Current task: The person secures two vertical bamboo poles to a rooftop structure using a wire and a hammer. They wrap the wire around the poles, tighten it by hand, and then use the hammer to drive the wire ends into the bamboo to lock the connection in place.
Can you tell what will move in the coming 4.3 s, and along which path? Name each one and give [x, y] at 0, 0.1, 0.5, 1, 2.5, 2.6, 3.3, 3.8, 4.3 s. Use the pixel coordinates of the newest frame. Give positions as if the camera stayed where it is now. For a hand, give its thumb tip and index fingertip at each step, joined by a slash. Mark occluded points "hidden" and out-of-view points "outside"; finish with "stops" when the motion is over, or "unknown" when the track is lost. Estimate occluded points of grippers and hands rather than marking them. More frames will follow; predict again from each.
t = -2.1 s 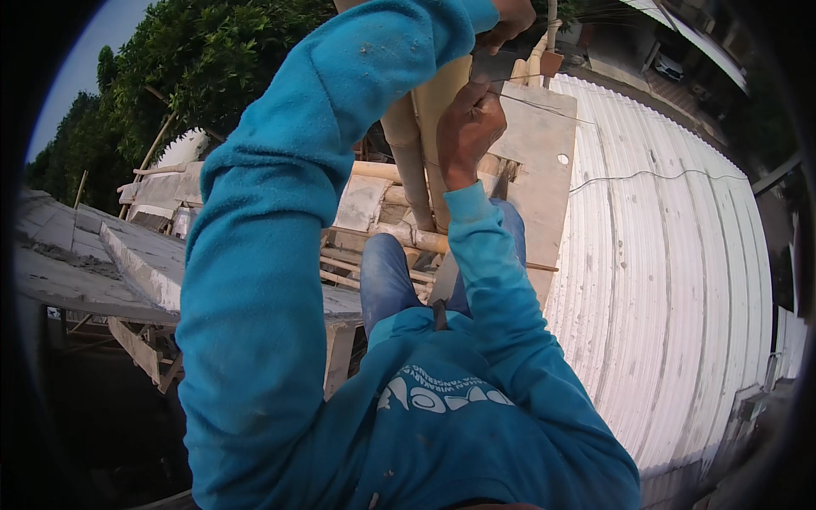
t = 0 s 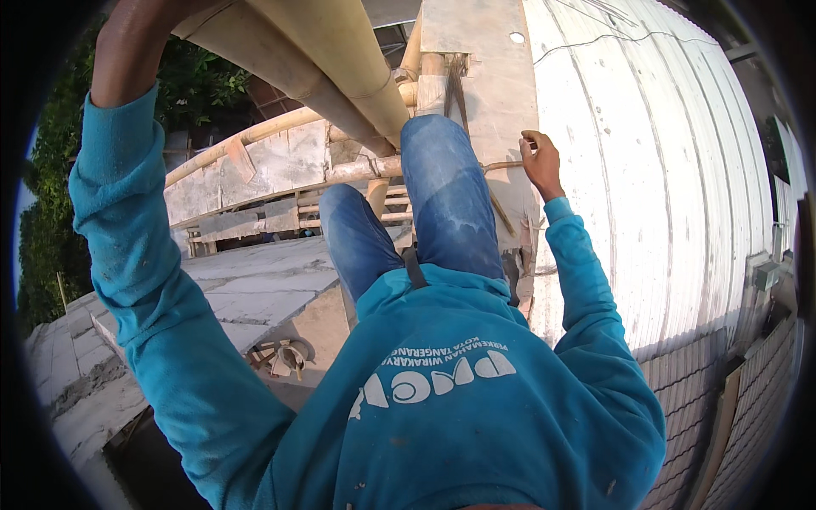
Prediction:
long-handled rusty pincers: [500, 181] [500, 181] [494, 174] hidden [647, 33] outside outside outside outside
right hand: [521, 143]/[524, 132] [500, 181]/[507, 160] [487, 185]/[500, 168] [487, 187]/[503, 182] [713, 136]/[680, 41] [702, 81]/outside outside [605, 2]/outside outside

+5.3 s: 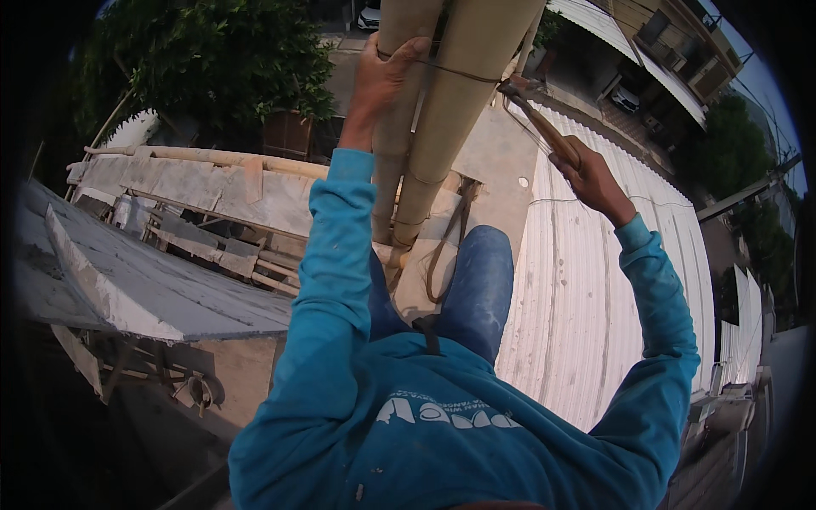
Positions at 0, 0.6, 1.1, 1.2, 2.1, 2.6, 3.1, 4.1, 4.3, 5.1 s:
long-handled rusty pincers: [538, 124] [496, 126] [480, 139] [480, 137] [530, 145] [575, 96] [562, 117] [487, 148] [493, 142] [533, 145]
thin dark tie wire loop: [497, 82] [468, 103] [502, 113] [500, 107] [491, 89] [500, 85] [497, 88] [476, 134] [472, 113] [495, 95]
left hand: [428, 42]/[406, 34] [499, 36]/[528, 21] [488, 58]/[505, 47] [489, 59]/[506, 48] [438, 83]/[472, 63] [449, 83]/[481, 62] [458, 83]/[487, 65] [471, 78]/[502, 68] [469, 75]/[499, 66] [439, 82]/[477, 68]
right hand: [557, 162]/[558, 150] [496, 145]/[500, 130] [461, 135]/[468, 120] [463, 133]/[470, 120] [550, 205]/[539, 169] [636, 120]/[632, 76] [600, 153]/[596, 138] [474, 154]/[473, 143] [494, 163]/[491, 151] [546, 219]/[545, 187]

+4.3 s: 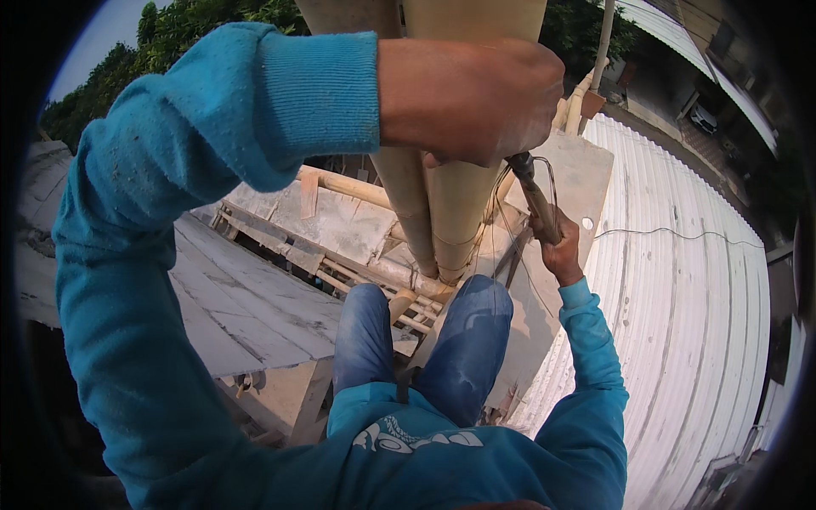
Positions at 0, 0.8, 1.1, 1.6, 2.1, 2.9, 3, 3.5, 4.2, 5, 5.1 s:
long-handled rusty pincers: [535, 199] [571, 219] [585, 205] [586, 177] [571, 185] [563, 180] [565, 182] [600, 177] [602, 190] [649, 302] [648, 310]
thin dark tie wire loop: [510, 163] [522, 155] [524, 152] [514, 155] [511, 146] [517, 152] [520, 153] [521, 144] [501, 155] stops
left hand: [475, 134]/[518, 118] [439, 144]/[492, 119] [443, 146]/[491, 120] [473, 135]/[504, 112] [491, 123]/[518, 55] [498, 185]/[357, 116] [498, 184]/[356, 115] [506, 172]/[365, 101] [514, 169]/[375, 100] outside outside
right hand: [534, 225]/[532, 209] [569, 318]/[583, 271] [611, 274]/[633, 217] [617, 214]/[624, 188] [597, 234]/[602, 205] [570, 197]/[572, 178] [570, 196]/[572, 177] [618, 210]/[619, 184] [620, 238]/[616, 224] [630, 336]/[629, 320] [627, 342]/[625, 327]

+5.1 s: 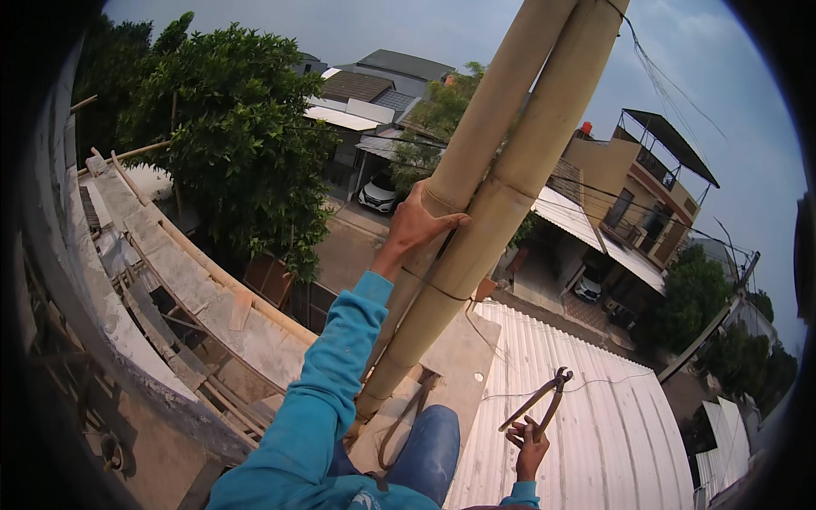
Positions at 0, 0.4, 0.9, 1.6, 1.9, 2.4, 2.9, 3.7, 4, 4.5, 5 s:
long-handled rusty pincers: [541, 402] [558, 394] [543, 378] [524, 390] [521, 426] [492, 439] [492, 454] [493, 440] [489, 436] stops
left hand: [466, 220]/[433, 181] [462, 220]/[448, 190] [458, 221]/[450, 192] [457, 219]/[447, 194] [458, 214]/[446, 192] [438, 224]/[432, 215] [427, 242]/[426, 244] [183, 486]/[236, 477] [278, 467]/[250, 460] [308, 453]/[287, 454] [356, 343]/[347, 353]
right hand: [530, 424]/[526, 419] [539, 409]/[546, 397] [524, 394]/[533, 381] [504, 410]/[507, 403] [501, 437]/[494, 437] [476, 450]/[485, 442] [477, 464]/[487, 458] [471, 455]/[468, 458] stops

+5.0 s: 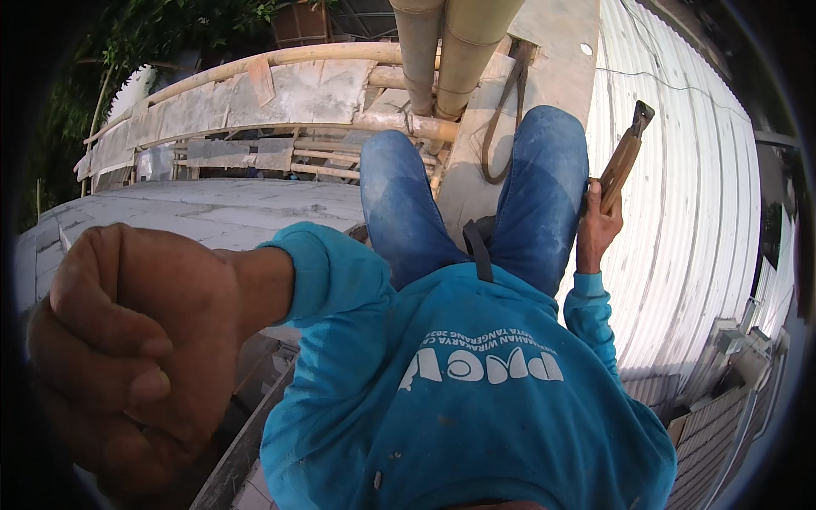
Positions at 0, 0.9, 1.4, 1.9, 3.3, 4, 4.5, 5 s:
long-handled rusty pincers: [622, 158] [624, 161] [615, 147] [611, 140] hidden [555, 164] [537, 156] [555, 156]
left hand: [132, 209]/[185, 213] outside outside outside outside outside outside outside
right hand: [595, 183]/[593, 181] [599, 179]/[601, 177] [592, 170]/[595, 168] [590, 161]/[594, 159] [563, 199]/[568, 189] [541, 181]/[553, 173] [515, 178]/[538, 162] [632, 93]/[652, 82]

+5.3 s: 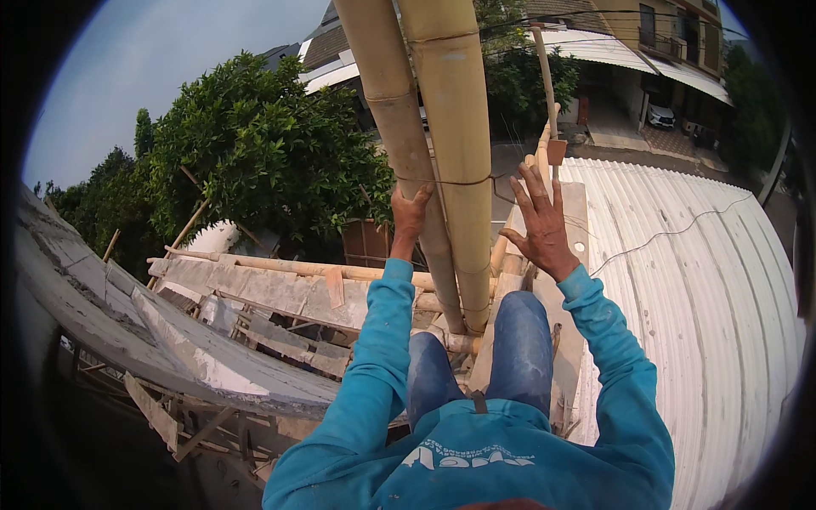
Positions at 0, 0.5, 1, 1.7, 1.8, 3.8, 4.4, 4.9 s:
folded bundle of rusty wire: [528, 278] [528, 278] [528, 278] [528, 278] [528, 278] [528, 278] [528, 278] [502, 333]
left hand: [430, 183]/[421, 176] [433, 184]/[423, 178] [440, 184]/[428, 177] [436, 189]/[424, 180] [437, 187]/[425, 178] [442, 218]/[428, 211] [447, 233]/[434, 224] [453, 242]/[440, 232]
right hand: [509, 230]/[517, 180] [517, 205]/[510, 172] [524, 215]/[519, 201] [503, 217]/[499, 237] [499, 217]/[496, 236] [585, 203]/[582, 197] [514, 384]/[517, 379] [520, 375]/[523, 373]

